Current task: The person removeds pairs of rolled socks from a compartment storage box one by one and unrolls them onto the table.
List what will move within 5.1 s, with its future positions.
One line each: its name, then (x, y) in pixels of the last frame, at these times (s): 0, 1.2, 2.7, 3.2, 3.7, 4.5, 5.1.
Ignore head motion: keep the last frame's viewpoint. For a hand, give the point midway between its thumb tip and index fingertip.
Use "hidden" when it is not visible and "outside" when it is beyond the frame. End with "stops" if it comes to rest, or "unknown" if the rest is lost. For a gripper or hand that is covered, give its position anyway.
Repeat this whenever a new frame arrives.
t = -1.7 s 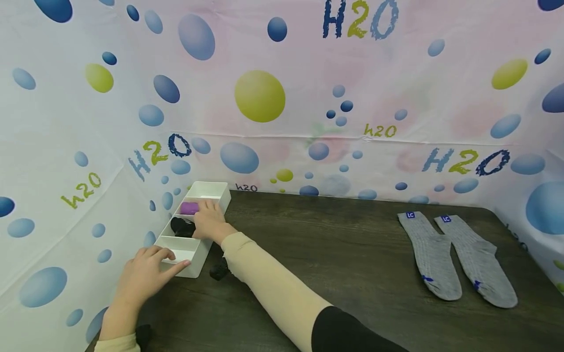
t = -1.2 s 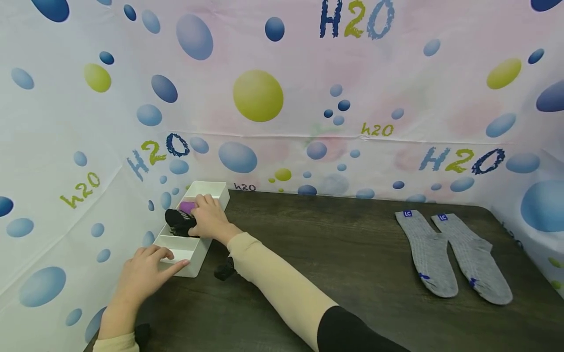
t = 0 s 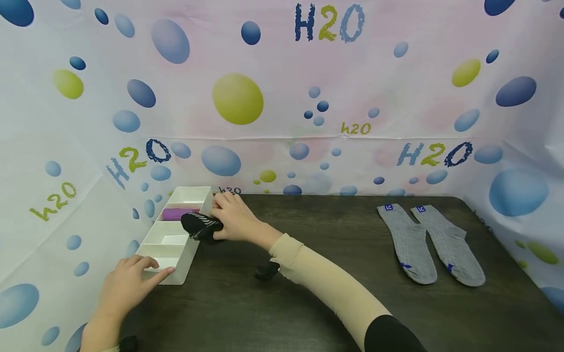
black and white striped sock: (200, 226) (281, 240) (332, 248) (335, 256) stops
left hand: (163, 273) (164, 273) (190, 260) (243, 242) (298, 246) (333, 283) (340, 299)
right hand: (212, 227) (291, 241) (342, 252) (343, 256) (342, 251) (336, 245) (331, 242)

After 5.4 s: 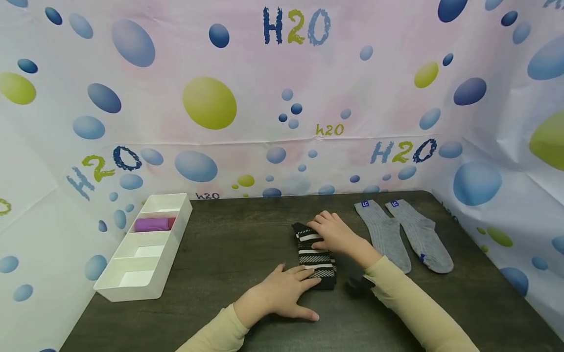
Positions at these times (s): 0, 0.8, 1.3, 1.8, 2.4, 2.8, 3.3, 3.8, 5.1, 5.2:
black and white striped sock: (315, 255) (313, 249) (313, 245) (313, 243) (313, 243) (312, 243) (302, 245) (290, 243) (287, 239) (289, 238)
right hand: (309, 238) (311, 217) (314, 206) (316, 197) (313, 198) (312, 206) (312, 211) (321, 220) (329, 258) (329, 260)

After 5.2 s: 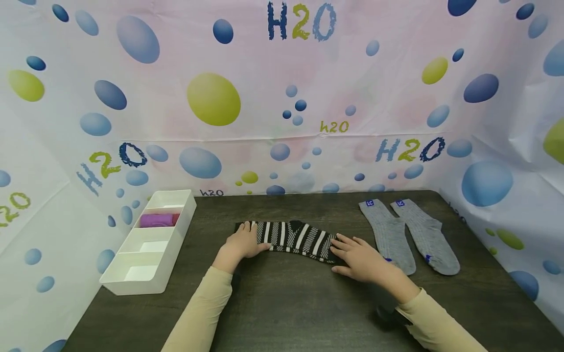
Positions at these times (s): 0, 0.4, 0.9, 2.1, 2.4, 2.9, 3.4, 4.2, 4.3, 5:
black and white striped sock: (292, 237) (295, 238) (296, 244) (321, 248) (333, 247) (342, 246) (346, 245) (351, 240) stops
left hand: (262, 235) (266, 226) (276, 226) unknown
right hand: (332, 259) (328, 271) (323, 294) (323, 308) (333, 305) (344, 304) (348, 299) (351, 286) (353, 286) (362, 290)

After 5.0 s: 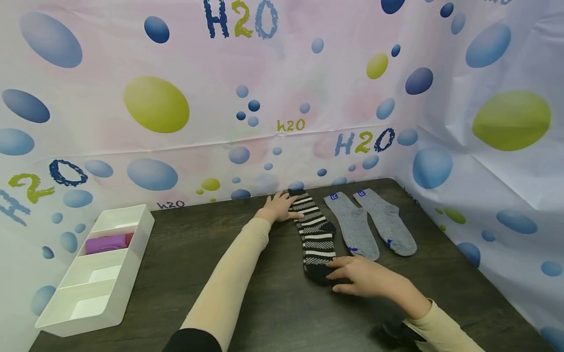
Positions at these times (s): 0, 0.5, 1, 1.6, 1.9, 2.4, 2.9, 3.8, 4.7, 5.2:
black and white striped sock: (316, 235) (314, 232) (308, 229) (286, 236) (280, 241) (277, 243) (277, 244) (268, 236) stops
left hand: (300, 206) (302, 203) (298, 200) (276, 207) (269, 213) (267, 217) unknown
right hand: (330, 286) (331, 280) (323, 285) (299, 297) (292, 303) (284, 307) (285, 312) unknown

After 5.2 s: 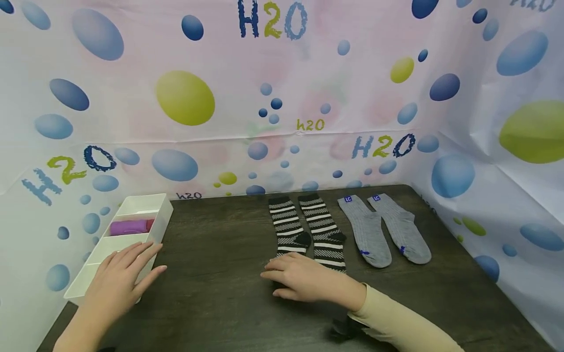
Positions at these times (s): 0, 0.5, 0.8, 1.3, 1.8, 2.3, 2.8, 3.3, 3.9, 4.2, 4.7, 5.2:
left hand: (164, 259) (127, 273) (118, 287) (114, 291) (115, 291) (116, 289) (117, 290) stops
right hand: (267, 287) (241, 286) (223, 281) (187, 265) (162, 242) (151, 224) (137, 226) (137, 227) (139, 231) (142, 228) (140, 226) (139, 221)

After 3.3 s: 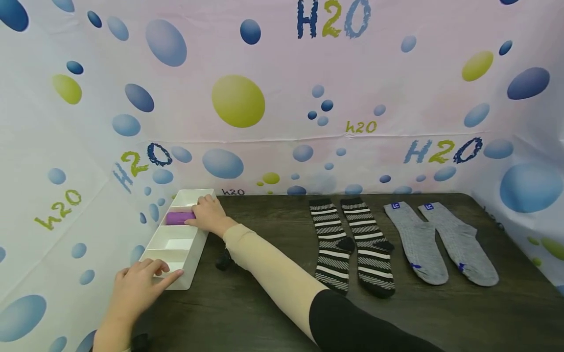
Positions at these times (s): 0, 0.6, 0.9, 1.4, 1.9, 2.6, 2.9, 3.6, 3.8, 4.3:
rolled purple, red and yellow socks: (181, 218) (180, 217) (180, 218) (182, 217) (179, 212) (179, 205) (193, 203) (223, 214) (230, 221) (243, 238)
right hand: (189, 220) (190, 223) (192, 221) (191, 219) (190, 214) (192, 203) (205, 202) (235, 213) (242, 220) (255, 238)

